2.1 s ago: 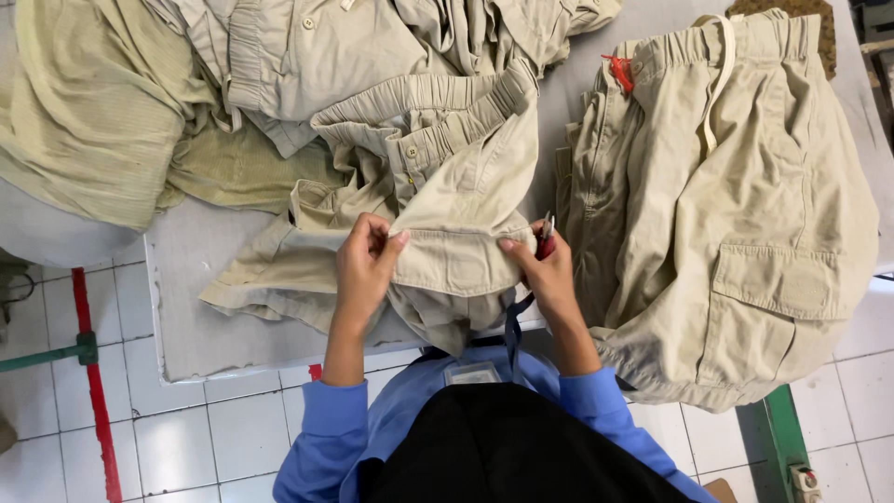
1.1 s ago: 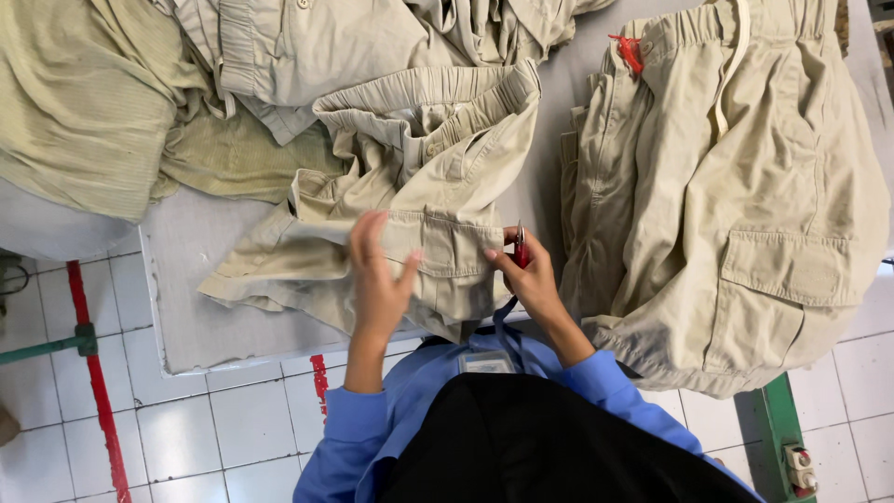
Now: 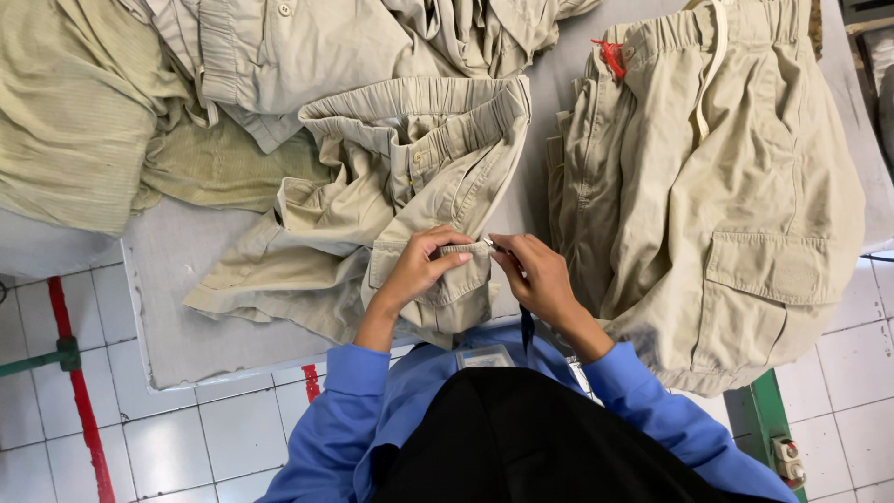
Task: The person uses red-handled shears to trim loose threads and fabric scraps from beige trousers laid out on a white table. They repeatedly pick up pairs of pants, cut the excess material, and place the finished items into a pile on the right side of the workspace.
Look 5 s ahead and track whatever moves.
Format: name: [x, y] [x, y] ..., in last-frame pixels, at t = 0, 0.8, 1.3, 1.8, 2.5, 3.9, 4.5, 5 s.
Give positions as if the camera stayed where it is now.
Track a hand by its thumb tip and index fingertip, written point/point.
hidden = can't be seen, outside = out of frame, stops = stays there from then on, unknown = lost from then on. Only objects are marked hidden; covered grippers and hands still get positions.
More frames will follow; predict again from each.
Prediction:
red-handled thread shears: [500, 249] [506, 251] [491, 261] [460, 269] [491, 225] [518, 197] [550, 181] [567, 233]
beige cargo shorts: [391, 210] [386, 214] [377, 221] [381, 223] [372, 230] [380, 211] [384, 217] [391, 219]
left hand: [474, 266]/[478, 252] [470, 266]/[477, 256] [420, 272]/[392, 245] [417, 267]/[424, 278] [413, 282]/[401, 284] [497, 294]/[483, 280] [460, 266]/[456, 259] [407, 298]/[404, 305]
right hand: [496, 260]/[495, 251] [498, 260]/[498, 258] [472, 268]/[479, 231] [460, 286]/[458, 257] [474, 233]/[474, 241] [485, 207]/[489, 211] [523, 180]/[526, 176] [539, 241]/[534, 232]

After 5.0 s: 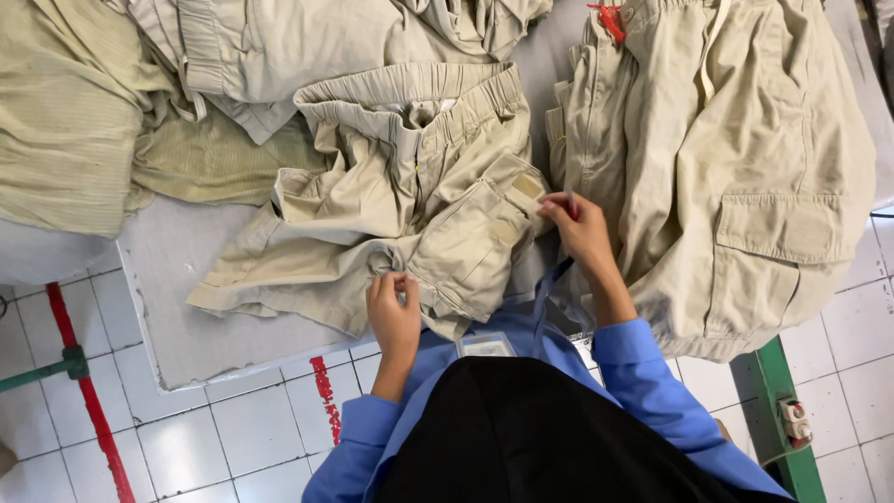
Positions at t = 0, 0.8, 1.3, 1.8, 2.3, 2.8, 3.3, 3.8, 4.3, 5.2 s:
red-handled thread shears: [571, 207] [528, 232] [535, 241] [526, 254] [512, 249] [530, 262] [501, 280] [485, 295] [509, 246] [555, 226]
left hand: [412, 283]/[410, 290] [389, 276]/[408, 257] [475, 247]/[463, 247] [478, 270]/[469, 255] [486, 273]/[476, 256] [482, 267]/[475, 254] [459, 246]/[471, 250] [404, 279]/[460, 259] [410, 273]/[412, 277] [377, 284]/[371, 282]
right hand: [543, 216]/[538, 208] [504, 245]/[507, 242] [504, 251]/[508, 242] [522, 271]/[517, 246] [507, 260]/[507, 242] [512, 252]/[517, 253] [467, 292]/[486, 233] [466, 297]/[470, 254] [487, 271]/[481, 261] [520, 250]/[515, 242]

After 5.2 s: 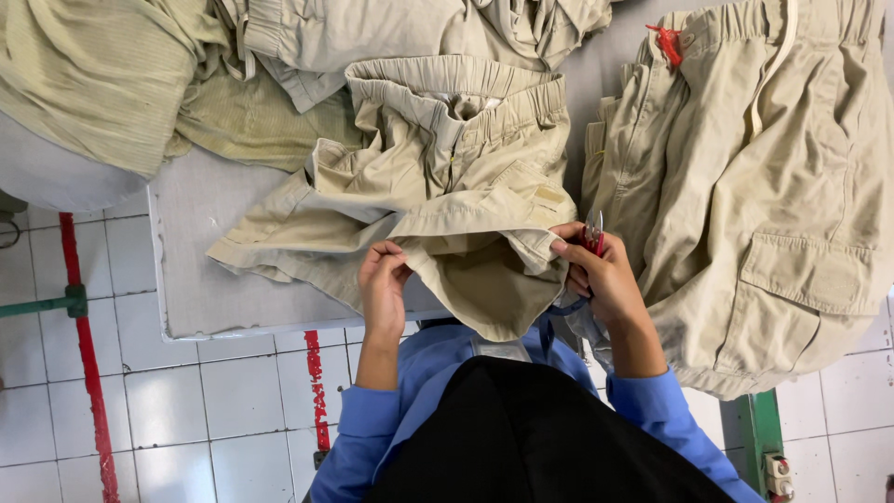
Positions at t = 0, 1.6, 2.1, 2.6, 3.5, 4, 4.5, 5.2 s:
red-handled thread shears: [594, 235] [681, 174] outside outside outside outside [172, 268] [265, 257]
beige cargo shorts: [423, 196] [448, 208] [752, 215] [778, 101] [637, 83] stops
beige cargo shorts with drawstring: [356, 28] [356, 28] [356, 28] [356, 28] outside [314, 222] [278, 374] [336, 313]
left hand: [404, 265]/[398, 262] [287, 144]/[290, 137] [646, 105]/[734, 14] [612, 235]/[617, 231] [222, 8]/outside unknown
right hand: [555, 253]/[551, 244] [639, 203]/[639, 199] outside outside outside outside [146, 312]/[100, 302] [202, 330]/[238, 319]

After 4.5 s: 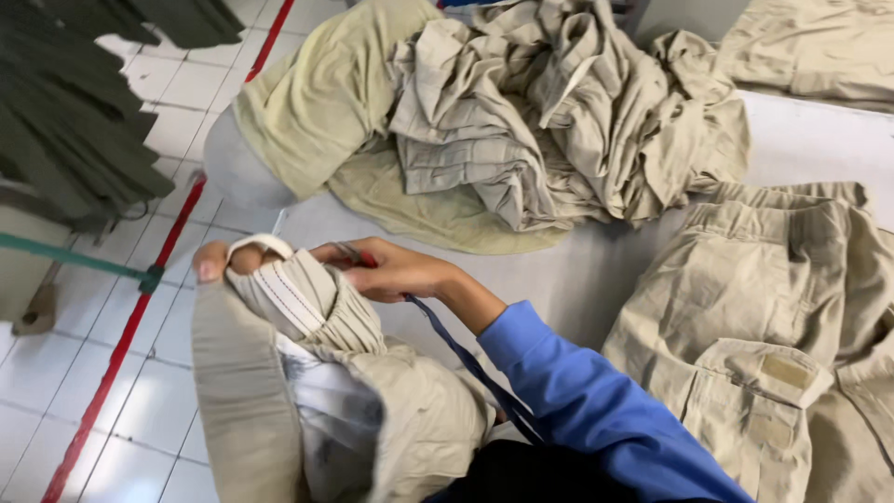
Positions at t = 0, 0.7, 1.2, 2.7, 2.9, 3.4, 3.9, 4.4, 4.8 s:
red-handled thread shears: [360, 257] [471, 254] [836, 335] [552, 257] [557, 262] [628, 263] [631, 262] [741, 166] [614, 342]
beige cargo shorts with drawstring: [328, 391] [429, 339] [515, 359] [486, 326] [487, 329] [494, 324] [489, 319] [489, 251] [472, 300]
left hand: outside/[220, 502] [340, 386]/[354, 355] [233, 292]/[232, 278] [480, 270]/[483, 261] [464, 268]/[463, 257] [393, 248]/[388, 250] [398, 224]/[391, 224] [359, 124]/[356, 116] [354, 312]/[359, 298]
right hand: [344, 275]/[303, 263] [417, 283]/[431, 287] [776, 308]/[797, 307] [536, 259]/[539, 261] [538, 263]/[540, 263] [612, 268]/[628, 275] [612, 268]/[617, 267] [700, 179]/[706, 176] [615, 360]/[607, 342]

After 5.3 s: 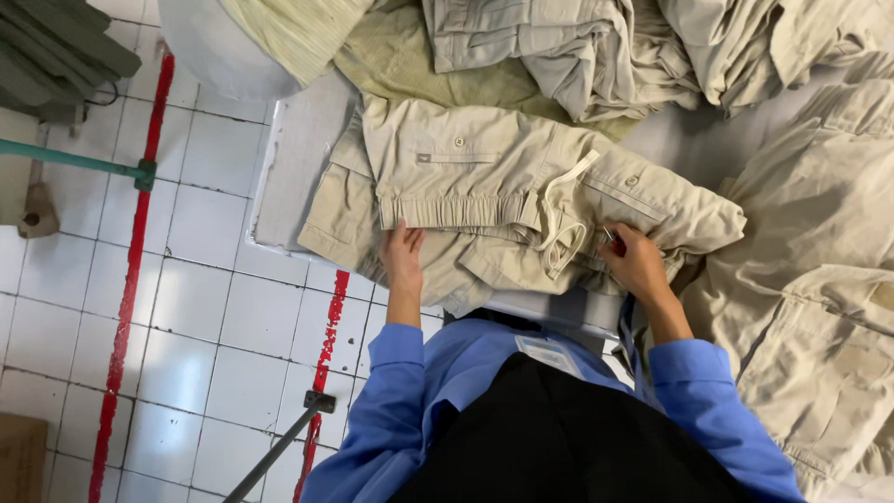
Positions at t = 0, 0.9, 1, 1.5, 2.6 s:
red-handled thread shears: [613, 240] [791, 303] [729, 279] [534, 166] [479, 186]
beige cargo shorts with drawstring: [503, 203] [513, 199] [526, 190] [523, 184] [536, 199]
left hand: [407, 229]/[406, 229] [500, 220]/[499, 227] [463, 218]/[465, 234] [435, 143]/[426, 154] [456, 165]/[438, 143]
right hand: [598, 256]/[604, 234] [769, 280]/[773, 269] [712, 272]/[716, 257] [526, 183]/[521, 151] [495, 197]/[489, 188]

